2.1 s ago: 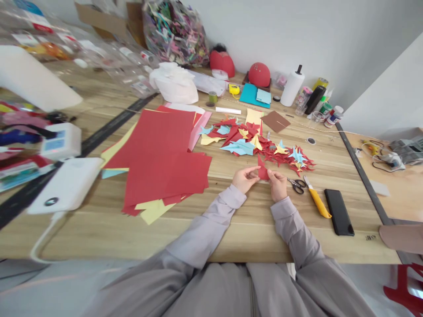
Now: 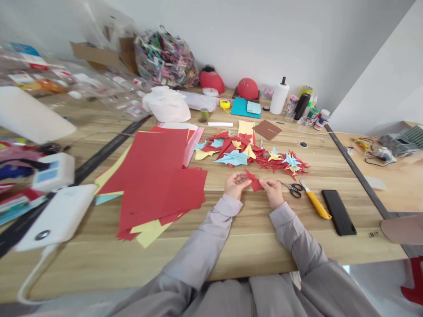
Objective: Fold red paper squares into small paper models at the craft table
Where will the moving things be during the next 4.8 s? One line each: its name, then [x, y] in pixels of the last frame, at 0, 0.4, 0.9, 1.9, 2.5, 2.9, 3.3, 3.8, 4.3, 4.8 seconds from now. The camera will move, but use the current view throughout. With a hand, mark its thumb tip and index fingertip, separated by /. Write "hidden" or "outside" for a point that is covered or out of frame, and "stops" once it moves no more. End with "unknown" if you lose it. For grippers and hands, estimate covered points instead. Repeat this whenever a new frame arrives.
partly folded red paper model: [254, 182] [256, 181] [256, 185] [258, 178] [262, 182] [264, 185] [263, 186] [263, 185] [264, 182] [263, 180]
left hand: [253, 182]/[245, 175] [259, 187]/[252, 179] [254, 181]/[250, 178] [255, 181]/[246, 182] [259, 185]/[251, 187] [259, 187]/[255, 186] [260, 186]/[255, 185] [258, 184]/[254, 185] [259, 183]/[256, 183] [257, 185]/[258, 176]
right hand: [260, 181]/[258, 185] [262, 179]/[261, 184] [261, 180]/[261, 185] [257, 182]/[261, 189] [258, 183]/[260, 186] [256, 185]/[259, 188] [268, 174]/[261, 184] [268, 175]/[262, 184] [258, 183]/[259, 186] [261, 181]/[261, 182]

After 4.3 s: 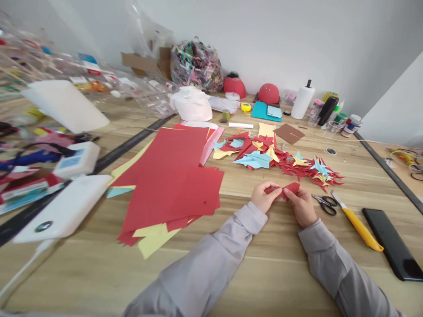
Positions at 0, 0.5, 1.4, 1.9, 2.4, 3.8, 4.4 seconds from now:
left hand: [285, 190]/[281, 190] [282, 191]/[282, 181] [280, 195]/[276, 191] [283, 195]/[278, 190] [283, 194]/[279, 189] [280, 192]/[277, 188] [276, 190]/[277, 188]

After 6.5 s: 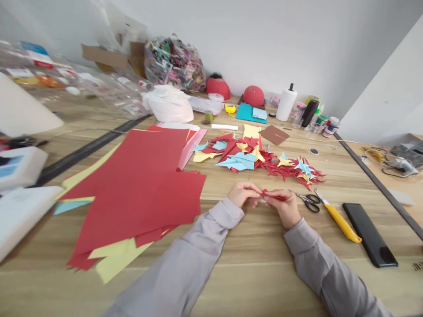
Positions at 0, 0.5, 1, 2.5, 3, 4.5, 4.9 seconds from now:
partly folded red paper model: [274, 196] [274, 192] [275, 193] [270, 190] [269, 197] [267, 206] [268, 206]

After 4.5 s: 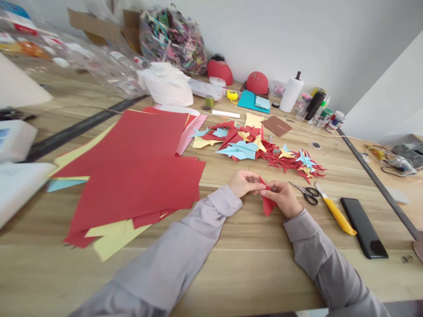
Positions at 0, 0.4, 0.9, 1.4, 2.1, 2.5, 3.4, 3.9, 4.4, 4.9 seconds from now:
left hand: [270, 189]/[265, 185] [270, 189]/[264, 186] [271, 187]/[265, 182] [266, 182]/[267, 175] [266, 180]/[266, 179] [267, 177]/[265, 177] [266, 176]/[266, 181] [266, 180]/[266, 176] stops

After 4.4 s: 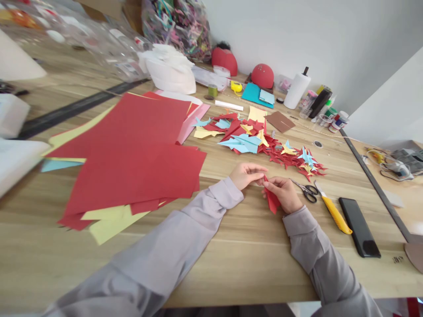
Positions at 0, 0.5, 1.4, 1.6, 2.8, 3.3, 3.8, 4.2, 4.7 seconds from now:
left hand: [267, 176]/[269, 171] [268, 177]/[269, 171] [268, 178]/[269, 172] [267, 177]/[268, 171] [271, 174]/[270, 169] [268, 172]/[266, 165] [271, 179]/[268, 171] [268, 174]/[268, 168] [268, 171]/[265, 163]
right hand: [263, 183]/[262, 186] [263, 184]/[264, 185] [263, 185]/[264, 186] [263, 184]/[266, 186] [265, 183]/[266, 185] [264, 185]/[264, 183] [265, 185]/[266, 184] [267, 183]/[270, 184] [267, 183]/[270, 184]

